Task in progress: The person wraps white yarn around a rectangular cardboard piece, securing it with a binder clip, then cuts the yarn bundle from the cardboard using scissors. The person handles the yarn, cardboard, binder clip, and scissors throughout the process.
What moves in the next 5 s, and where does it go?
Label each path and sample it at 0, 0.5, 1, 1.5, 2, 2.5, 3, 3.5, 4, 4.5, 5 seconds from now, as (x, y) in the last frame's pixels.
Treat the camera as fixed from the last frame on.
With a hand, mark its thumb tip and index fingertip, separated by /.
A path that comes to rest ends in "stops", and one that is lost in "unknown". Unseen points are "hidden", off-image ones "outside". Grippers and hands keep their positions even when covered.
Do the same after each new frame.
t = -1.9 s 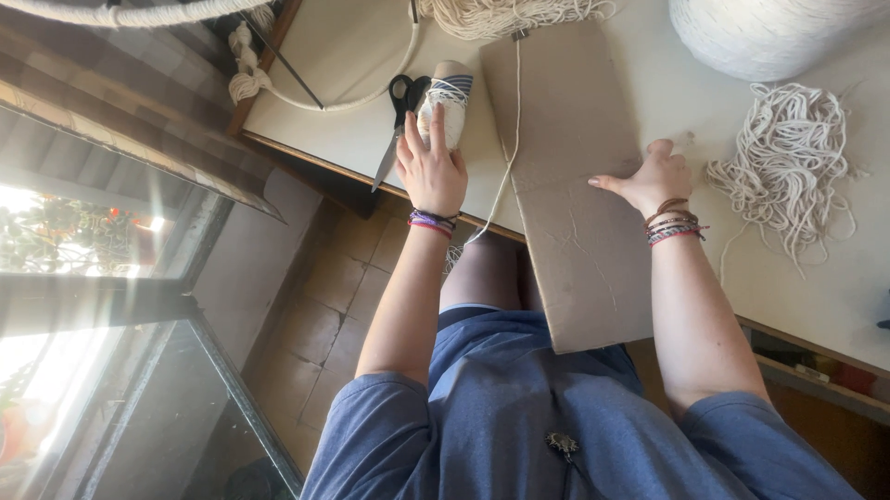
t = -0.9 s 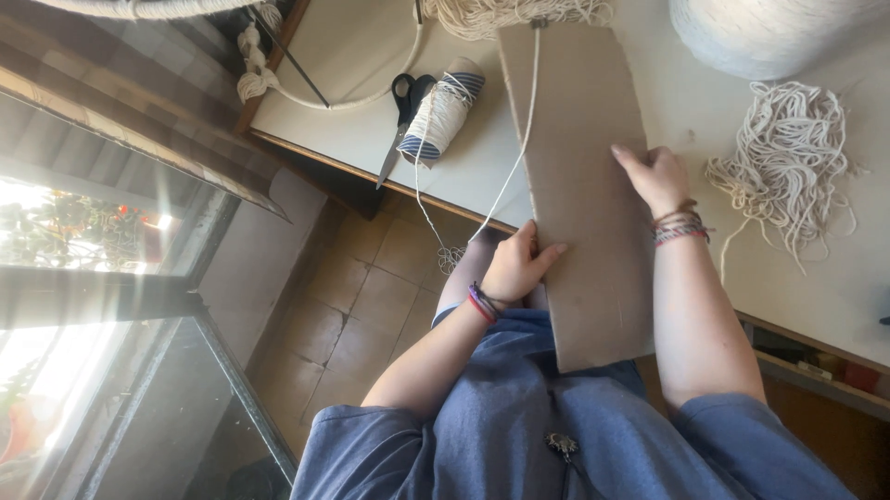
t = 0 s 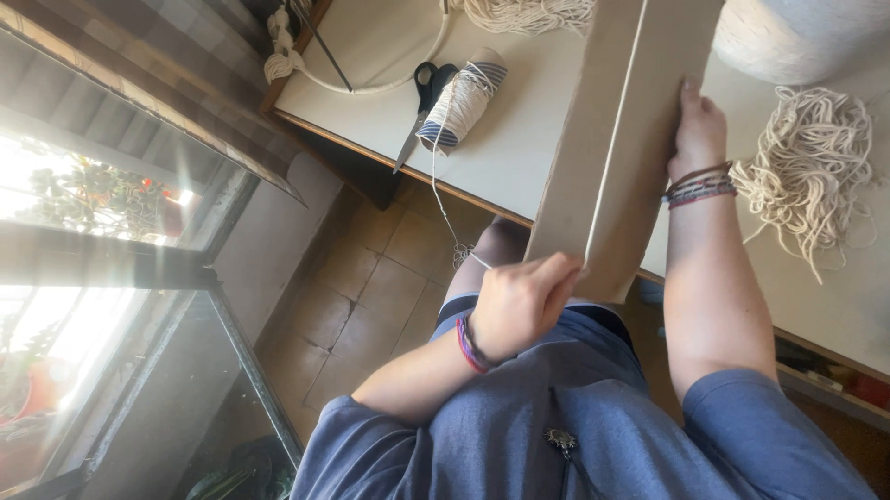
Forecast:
brown rectangular cardboard with binder clip: (626, 132) (609, 143) (607, 204) (582, 227) (584, 229) (590, 213) (581, 161) (593, 147) (570, 185) (584, 182) (623, 135)
white yarn strand: (613, 139) (584, 168) (587, 253) (568, 231) (573, 244) (579, 221) (579, 179) (574, 185) (525, 214) (571, 207) (606, 225)
left hand: (578, 274)/(573, 275) (545, 275)/(554, 274) (473, 100)/(465, 116) (416, 30)/(425, 49) (461, 71)/(465, 87) (496, 98)/(505, 108) (587, 270)/(602, 277) (565, 314)/(563, 309) (406, 56)/(406, 76) (472, 31)/(473, 45) (645, 329)/(635, 344)
right hand: (688, 74)/(673, 101) (640, 104)/(637, 89) (594, 163)/(597, 196) (583, 178)/(583, 196) (583, 171)/(568, 177) (585, 150)/(572, 161) (601, 96)/(588, 115) (593, 118)/(595, 88) (569, 136)/(564, 153) (584, 117)/(580, 136) (630, 110)/(630, 81)

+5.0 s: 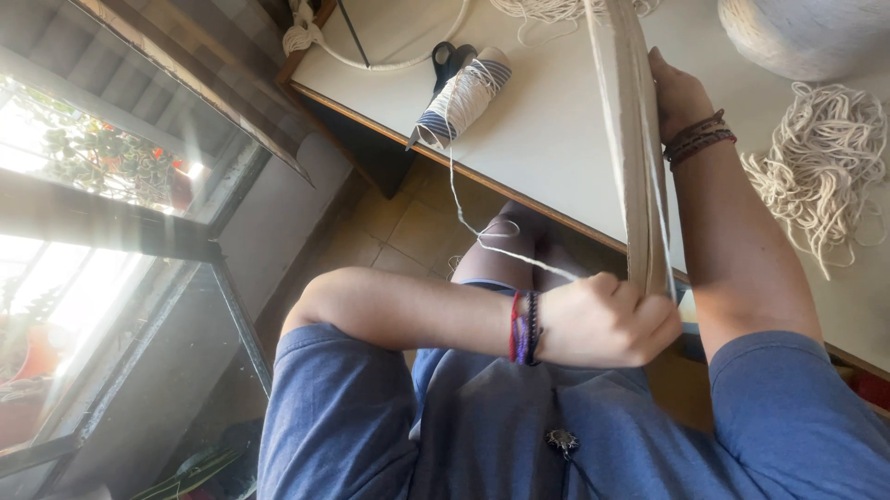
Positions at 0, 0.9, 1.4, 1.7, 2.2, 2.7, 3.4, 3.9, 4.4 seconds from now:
brown rectangular cardboard with binder clip: (637, 125) (584, 167) (587, 167) (584, 164) (610, 140) (625, 147) (598, 172) (644, 143) (617, 164)
white yarn strand: (640, 146) (569, 175) (580, 162) (586, 155) (599, 140) (616, 153) (629, 151) (639, 149) (605, 170)
left hand: (654, 302)/(643, 317) outside/(407, 5) unknown
right hand: (646, 101)/(647, 71) (611, 106)/(613, 118) (598, 102)/(600, 110) (603, 103)/(607, 111) (634, 69)/(631, 82) (638, 60)/(630, 82) (616, 101)/(619, 115) (664, 76)/(660, 81) (632, 97)/(626, 110)

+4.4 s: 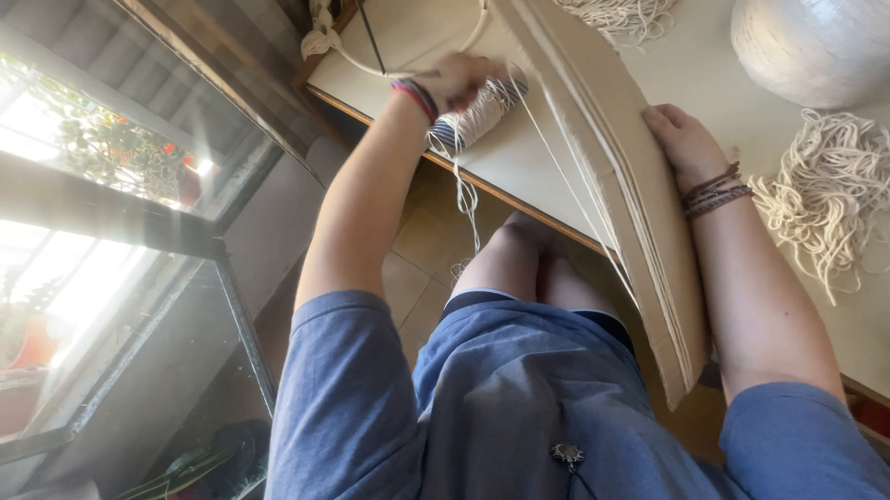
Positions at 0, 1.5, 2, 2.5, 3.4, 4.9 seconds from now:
brown rectangular cardboard with binder clip: (626, 174) (621, 171) (593, 175) (601, 171) (655, 154) (602, 143)
white yarn strand: (612, 181) (603, 178) (591, 182) (579, 185) (640, 154) (569, 164)
left hand: (506, 74)/(494, 88) (493, 52)/(477, 66) unknown
right hand: (643, 108)/(637, 121) (639, 104)/(632, 116) (616, 120)/(619, 124) (629, 112)/(633, 122) (695, 87)/(685, 112) (644, 105)/(664, 105)

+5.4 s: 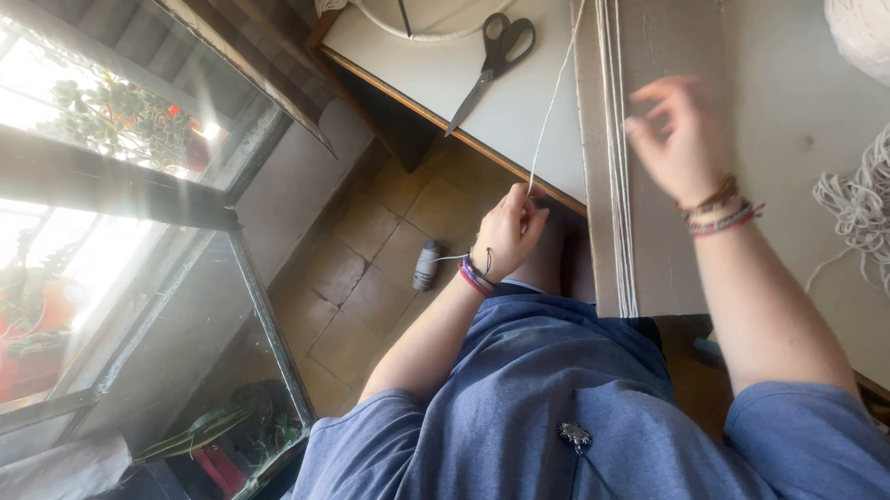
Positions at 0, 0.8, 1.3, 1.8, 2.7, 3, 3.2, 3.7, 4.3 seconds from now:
brown rectangular cardboard with binder clip: (654, 125) (654, 125) (654, 125) (654, 125) (646, 147) (658, 140) (683, 129) (691, 115) (638, 155)
white yarn strand: (613, 146) (609, 136) (611, 150) (610, 148) (605, 150) (617, 133) (639, 131) (646, 133) (595, 164)
left hand: (541, 214)/(539, 202) (556, 200)/(554, 195) (430, 188)/(432, 186) (602, 226)/(598, 188) (669, 255)/(671, 257) (656, 287)/(644, 284) (633, 303)/(622, 300) (593, 308)/(591, 315) (520, 111)/(521, 124)
right hand: (634, 122)/(644, 99) (585, 183)/(586, 178) (625, 144)/(622, 153) (612, 172)/(613, 171) (662, 117)/(733, 94) (700, 102)/(749, 92) (756, 83)/(767, 97) (826, 14)/(816, 48) (694, 57)/(710, 82)

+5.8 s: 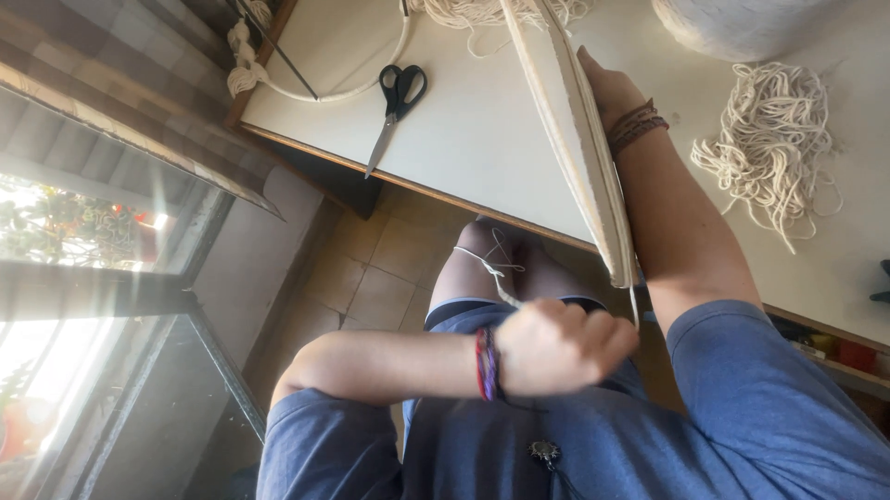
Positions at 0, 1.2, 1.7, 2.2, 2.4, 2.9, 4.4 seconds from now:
brown rectangular cardboard with binder clip: (577, 125) (562, 155) (563, 164) (559, 168) (560, 149) (575, 142) (565, 154)
white yarn strand: (563, 139) hidden hidden (555, 171) (540, 125) (564, 151) hidden
right hand: (576, 47)/(576, 95) (554, 102)/(542, 108) (542, 103)/(532, 104) (539, 100)/(533, 107) (547, 120)/(535, 123) (559, 98)/(538, 105) (551, 96)/(544, 118)

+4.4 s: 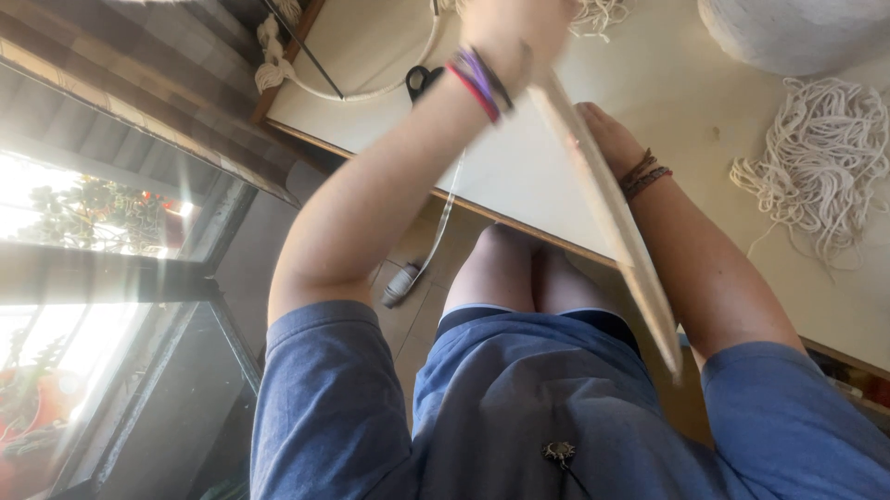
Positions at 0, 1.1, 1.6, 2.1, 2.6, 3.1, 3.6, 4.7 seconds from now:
brown rectangular cardboard with binder clip: (587, 167) (604, 161) (583, 170) (594, 167) (609, 161) (600, 164) (555, 185) (550, 174)
white yarn strand: hidden (576, 179) (555, 184) (582, 194) (581, 179) (568, 187) (533, 192) (503, 182)
right hand: (575, 106)/(567, 128) (576, 116)/(564, 116) (570, 150)/(558, 130) (570, 141)/(567, 121) (576, 111)/(566, 119) (570, 122)/(561, 123) (566, 113)/(558, 127) (573, 139)/(613, 131)

